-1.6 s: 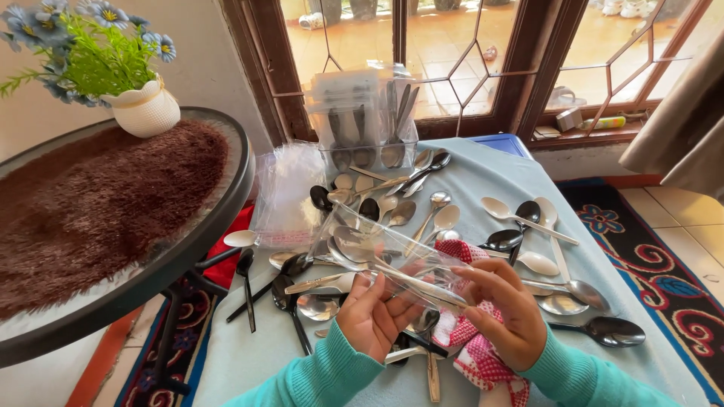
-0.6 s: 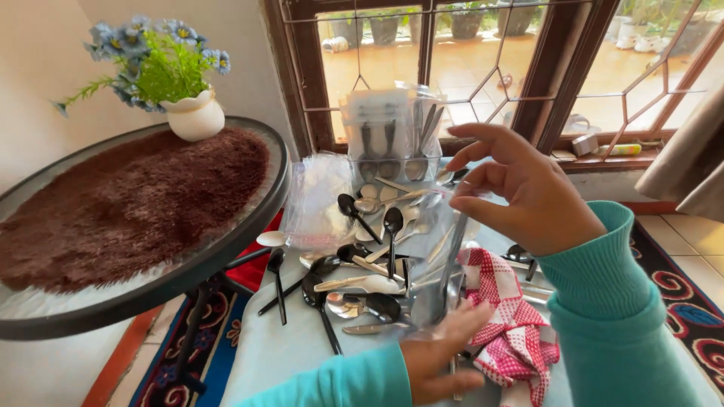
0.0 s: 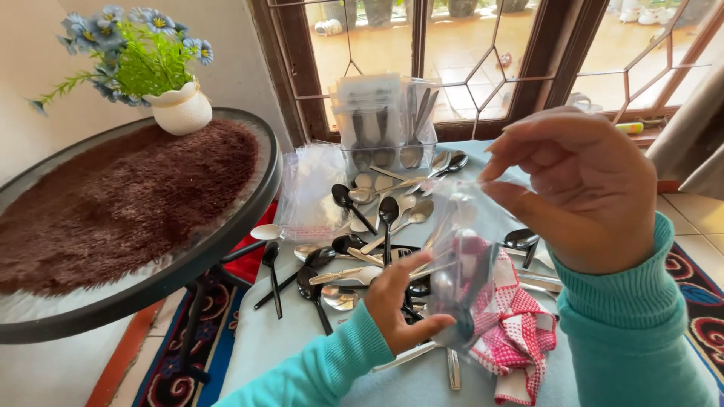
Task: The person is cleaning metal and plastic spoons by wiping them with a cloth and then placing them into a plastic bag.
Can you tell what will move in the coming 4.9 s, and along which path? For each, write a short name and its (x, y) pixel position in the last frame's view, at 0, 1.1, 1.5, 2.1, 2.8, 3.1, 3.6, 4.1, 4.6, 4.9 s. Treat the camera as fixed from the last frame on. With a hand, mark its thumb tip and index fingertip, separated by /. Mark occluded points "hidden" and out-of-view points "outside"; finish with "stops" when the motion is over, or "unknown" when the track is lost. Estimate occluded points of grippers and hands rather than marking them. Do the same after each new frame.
clear plastic bag with metal spoons: (459, 271) (409, 205) (412, 200) (414, 201) (414, 213) (415, 219) (392, 232) (376, 231) (346, 224) (343, 224)
left hand: (451, 322)/(429, 255) (407, 265)/(398, 248) (422, 276)/(405, 249) (412, 274)/(399, 249) (410, 267)/(412, 252) (411, 268)/(410, 251) (410, 267)/(400, 261) (389, 261)/(381, 261) (364, 244)/(357, 241) (358, 241)/(355, 239)
right hand: (486, 192)/(519, 138) (450, 173)/(422, 173) (424, 181)/(423, 173) (416, 192)/(419, 175) (413, 197)/(416, 173) (418, 198)/(416, 180) (402, 226)/(397, 201) (408, 264)/(403, 251) (406, 270)/(408, 274) (417, 258)/(413, 269)

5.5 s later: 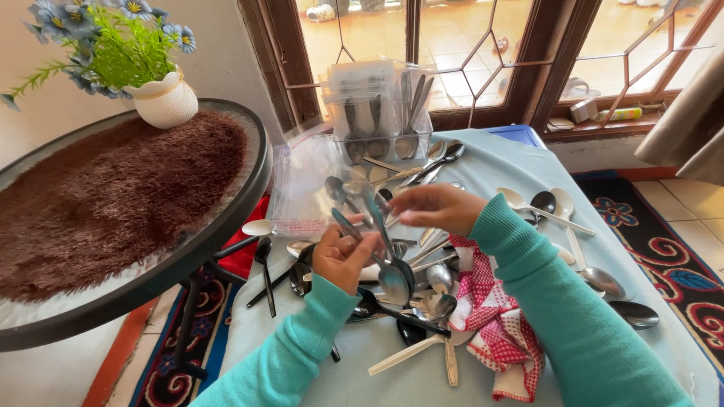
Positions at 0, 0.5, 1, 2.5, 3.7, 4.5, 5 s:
clear plastic bag with metal spoons: (362, 220) (383, 226) (416, 250) (342, 215) (383, 228) (391, 257) (392, 259)
left hand: (376, 237)/(364, 217) (391, 255)/(389, 227) (414, 286)/(424, 265) (349, 235)/(336, 211) (386, 259)/(383, 224) (374, 245)/(379, 222) (361, 232)/(365, 231)
right hand: (397, 218)/(387, 208) (403, 183)/(386, 177) (423, 181)/(410, 172) (424, 246)/(421, 247) (412, 211)/(393, 176) (409, 215)/(397, 204) (414, 216)/(399, 201)

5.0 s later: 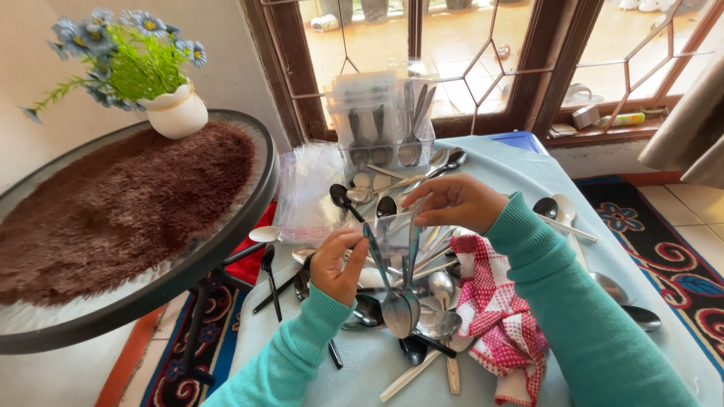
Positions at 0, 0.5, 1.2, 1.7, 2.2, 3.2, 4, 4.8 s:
clear plastic bag with metal spoons: (395, 266) (392, 264) (386, 269) (434, 192) (436, 82) (409, 125) stops
black plastic spoon: hidden hidden hidden hidden hidden hidden (405, 333) (457, 221)
white plastic spoon: (419, 369) (419, 369) (419, 369) (419, 369) (419, 369) (419, 369) (419, 369) (422, 328)
left hand: (365, 239)/(369, 238) (364, 243)/(365, 234) (359, 242)/(354, 225) (401, 276)/(405, 263) (429, 306)/(436, 290) (429, 304)/(437, 282) (402, 280)/(405, 275) (450, 378)/(475, 375)
right hand: (416, 223)/(402, 209) (410, 209)/(407, 210) (400, 236)/(404, 240) (456, 173)/(460, 177) (460, 81)/(459, 83) (413, 98)/(441, 82) (412, 325)/(403, 271) (467, 243)/(463, 229)

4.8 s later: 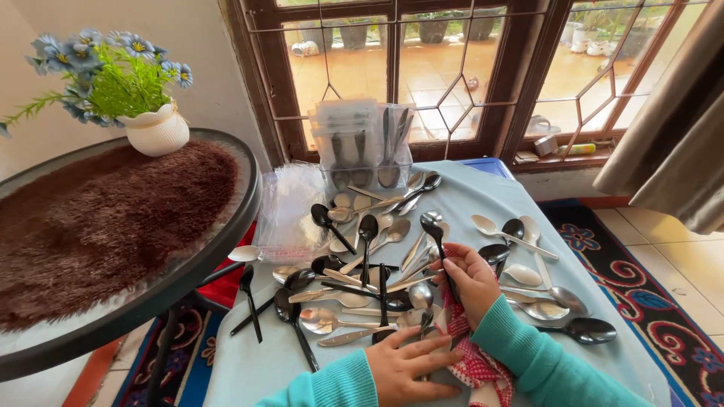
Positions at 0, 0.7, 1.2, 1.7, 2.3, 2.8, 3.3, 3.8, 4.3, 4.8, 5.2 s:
black plastic spoon: (437, 241) (444, 240) (435, 233) (460, 241) (496, 271) stops
metal spoon: (397, 322) (397, 322) (397, 322) (397, 322) (397, 322) (397, 322) (397, 322) (402, 325) (435, 243) (427, 245) (427, 245)
white plastic spoon: (404, 349) (404, 319) (398, 320) stops
left hand: (433, 395)/(457, 391) (393, 324)/(395, 275) (378, 290)/(380, 260) (388, 301)/(385, 258) (375, 286)/(368, 253) (363, 296)/(375, 250) (391, 311)/(391, 266) (374, 301)/(376, 283) (361, 287)/(372, 264) (363, 292)/(360, 281) (375, 293)/(373, 286)
right hand: (447, 261)/(443, 248) (444, 274)/(455, 239) (447, 282)/(452, 237) (438, 282)/(445, 241) (457, 270)/(442, 264) (445, 291)/(425, 278) (434, 307)/(415, 280) (432, 302)/(422, 288) (470, 251)/(466, 235) (430, 293)/(418, 280) (414, 322)/(405, 289)

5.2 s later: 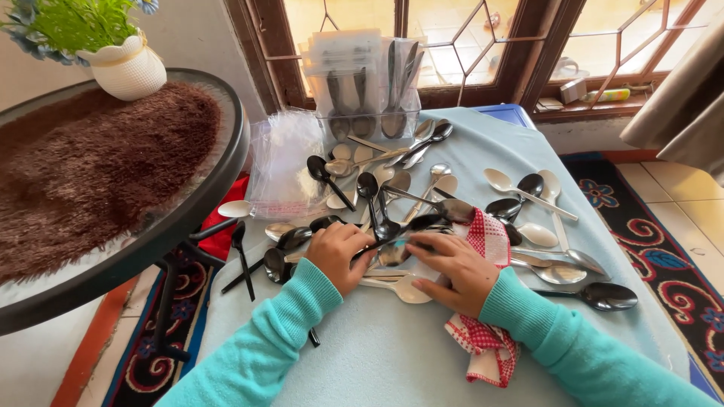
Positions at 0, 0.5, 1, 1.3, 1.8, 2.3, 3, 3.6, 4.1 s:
pair of metal spoons: hidden hidden hidden hidden (428, 227) (397, 254) (430, 225) (426, 264) (372, 199)
black plastic spoon: (402, 232) (362, 206) (372, 210) (365, 209) stops
metal spoon: (431, 202) (447, 191) (445, 198) stops
left hand: (373, 252)/(370, 244) (346, 221)/(350, 213) (346, 242)/(340, 226) (350, 248)/(347, 245) (351, 248)/(354, 242) (372, 240)/(366, 242) (351, 225)/(359, 221) (410, 301)/(419, 299) (374, 243)/(384, 226)
right hand: (414, 283)/(405, 248) (469, 224)/(497, 185) (433, 263)/(431, 239) (438, 253)/(443, 244) (484, 207)/(481, 204) (440, 250)/(433, 216) (482, 211)/(476, 205) (461, 226)/(451, 211) (463, 282)/(447, 269)

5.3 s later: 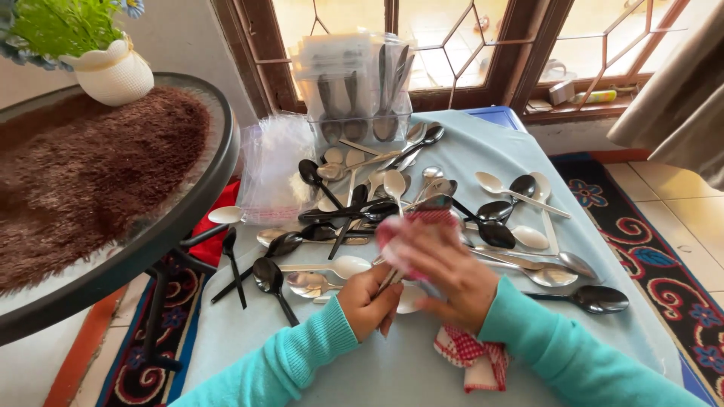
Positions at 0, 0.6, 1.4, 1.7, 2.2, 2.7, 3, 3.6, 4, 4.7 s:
red and white checkered cloth: (443, 277) (455, 268) (463, 276) (437, 273) (441, 271) (453, 266) (457, 262) (471, 299) (478, 319) (465, 296)
pair of metal spoons: (391, 277) (404, 275) (405, 258) (395, 220) (424, 215) (396, 270) (413, 284) (438, 272) (442, 275) (395, 211)
left hand: (399, 288)/(411, 285) (401, 290)/(413, 291) (398, 276)/(413, 273) (391, 275)/(398, 254) (404, 289)/(403, 297) (404, 283)/(417, 274) (413, 300)/(420, 290) (409, 294)/(428, 289) (420, 305)/(432, 300) (387, 270)/(395, 252)
right hand: (410, 301)/(393, 251) (415, 294)/(405, 232) (418, 278)/(417, 217) (405, 332)/(382, 269) (403, 335)/(381, 280) (406, 312)/(398, 246) (414, 293)/(399, 237) (498, 204)/(442, 215) (488, 209)/(473, 214) (441, 270)/(424, 230)

